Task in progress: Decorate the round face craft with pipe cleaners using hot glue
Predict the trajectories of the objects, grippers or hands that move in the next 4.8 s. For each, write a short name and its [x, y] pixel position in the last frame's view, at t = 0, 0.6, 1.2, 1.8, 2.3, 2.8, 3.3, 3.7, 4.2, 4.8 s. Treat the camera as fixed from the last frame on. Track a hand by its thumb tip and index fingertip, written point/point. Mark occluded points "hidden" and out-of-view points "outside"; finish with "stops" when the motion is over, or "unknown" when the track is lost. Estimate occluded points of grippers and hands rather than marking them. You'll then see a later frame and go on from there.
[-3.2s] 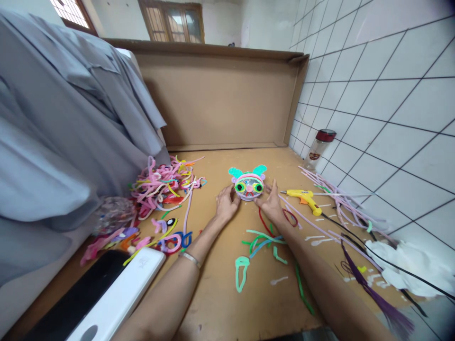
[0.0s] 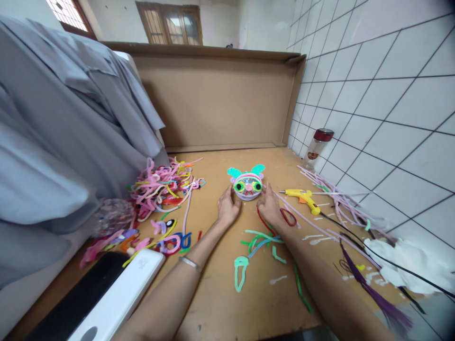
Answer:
red pipe cleaner: [262, 220] [262, 220] [262, 220] [262, 220] [262, 220] [262, 220] [259, 223] [250, 203] [247, 200] [245, 198]
left hand: [239, 200]/[234, 185] [237, 202]/[235, 189] [232, 199]/[235, 201] [230, 199]/[236, 197] [227, 198]/[232, 196] [250, 208]/[255, 209] [250, 210]/[255, 212] [239, 200]/[246, 200] [244, 202]/[247, 201] [234, 197]/[236, 201]

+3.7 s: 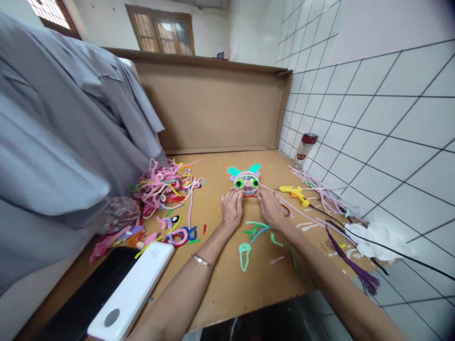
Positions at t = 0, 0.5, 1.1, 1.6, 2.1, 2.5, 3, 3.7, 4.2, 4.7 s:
red pipe cleaner: [250, 196] [248, 194] [246, 192] [247, 191] [247, 191] [247, 190] [247, 191] [247, 190] [245, 173] [246, 174]
left hand: [240, 194]/[246, 194] [244, 196]/[247, 195] [235, 192]/[237, 196] [236, 191]/[237, 195] [232, 190]/[235, 198] [232, 190]/[234, 198] [233, 191]/[236, 197] [232, 190]/[235, 195] [235, 180]/[237, 179] [235, 179]/[236, 178]
right hand: [260, 196]/[255, 200] [251, 195]/[248, 198] [255, 194]/[252, 196] [260, 193]/[255, 193] [261, 191]/[257, 193] [260, 192]/[256, 193] [260, 194]/[255, 195] [261, 193]/[257, 193] [261, 178]/[256, 178] [259, 177]/[257, 177]

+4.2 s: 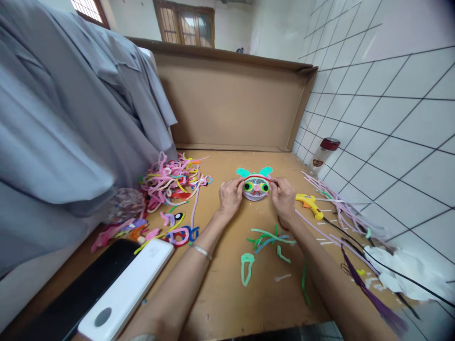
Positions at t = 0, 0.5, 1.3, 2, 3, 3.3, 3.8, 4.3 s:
red pipe cleaner: [255, 176] [256, 178] [256, 185] [256, 186] [261, 187] [261, 187] [259, 185] [259, 183]
left hand: [243, 183]/[246, 182] [244, 181]/[244, 181] [246, 188]/[243, 189] [245, 190]/[242, 191] [253, 190]/[248, 192] [253, 190]/[248, 192] [251, 189]/[246, 189] [254, 192]/[244, 186]
right hand: [272, 184]/[267, 184] [270, 182]/[268, 182] [266, 187]/[267, 187] [266, 189]/[268, 189] [273, 190]/[273, 191] stops

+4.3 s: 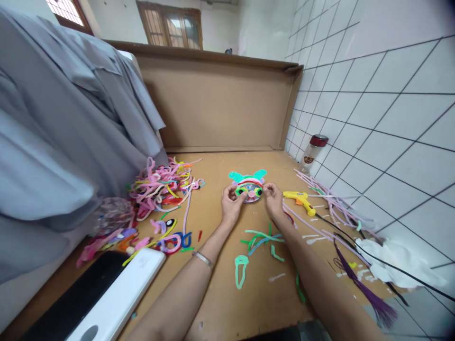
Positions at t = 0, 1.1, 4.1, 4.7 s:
red pipe cleaner: [250, 183] [256, 181] [267, 217] [267, 217]
left hand: [246, 192]/[236, 187] [245, 193]/[237, 189] [160, 183]/[167, 182] [169, 177]/[164, 177]
right hand: [264, 188]/[264, 189] [268, 189]/[270, 190] [270, 185]/[266, 183] [267, 189]/[269, 176]

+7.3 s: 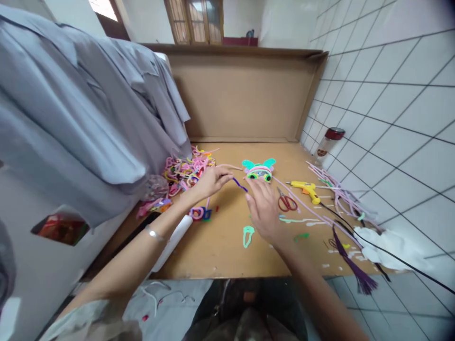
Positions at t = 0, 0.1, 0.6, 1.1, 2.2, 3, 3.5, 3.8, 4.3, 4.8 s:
dark purple pipe cleaner: [238, 184] [246, 190] [263, 196] [255, 199] [232, 214] [253, 205] [246, 215] [243, 216] [243, 216] [246, 191]
left hand: [233, 177]/[232, 183] [244, 186]/[243, 192] [208, 178]/[202, 187] [245, 193]/[251, 191] [215, 211]/[213, 219] [248, 207]/[254, 205] [250, 216]/[252, 224] [249, 218]/[255, 223] [250, 218]/[255, 219] [252, 190]/[256, 190]
right hand: [249, 195]/[242, 183] [248, 195]/[241, 191] [292, 206]/[288, 216] [268, 200]/[262, 209] [295, 227]/[286, 219] [263, 209]/[261, 218] [265, 217]/[264, 227] stops

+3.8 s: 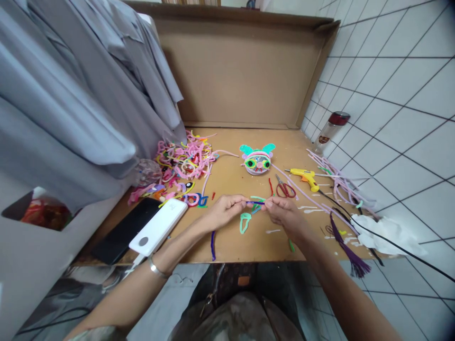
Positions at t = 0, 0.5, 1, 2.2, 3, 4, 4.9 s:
dark purple pipe cleaner: [240, 202] [240, 202] [244, 177] [243, 179] [244, 180] [247, 178] [240, 184]
left hand: [247, 204]/[252, 209] [247, 204]/[252, 206] [250, 176]/[254, 177] [242, 180]/[247, 179] [244, 178]/[245, 183] [247, 178]/[247, 184] [249, 181]/[251, 185]

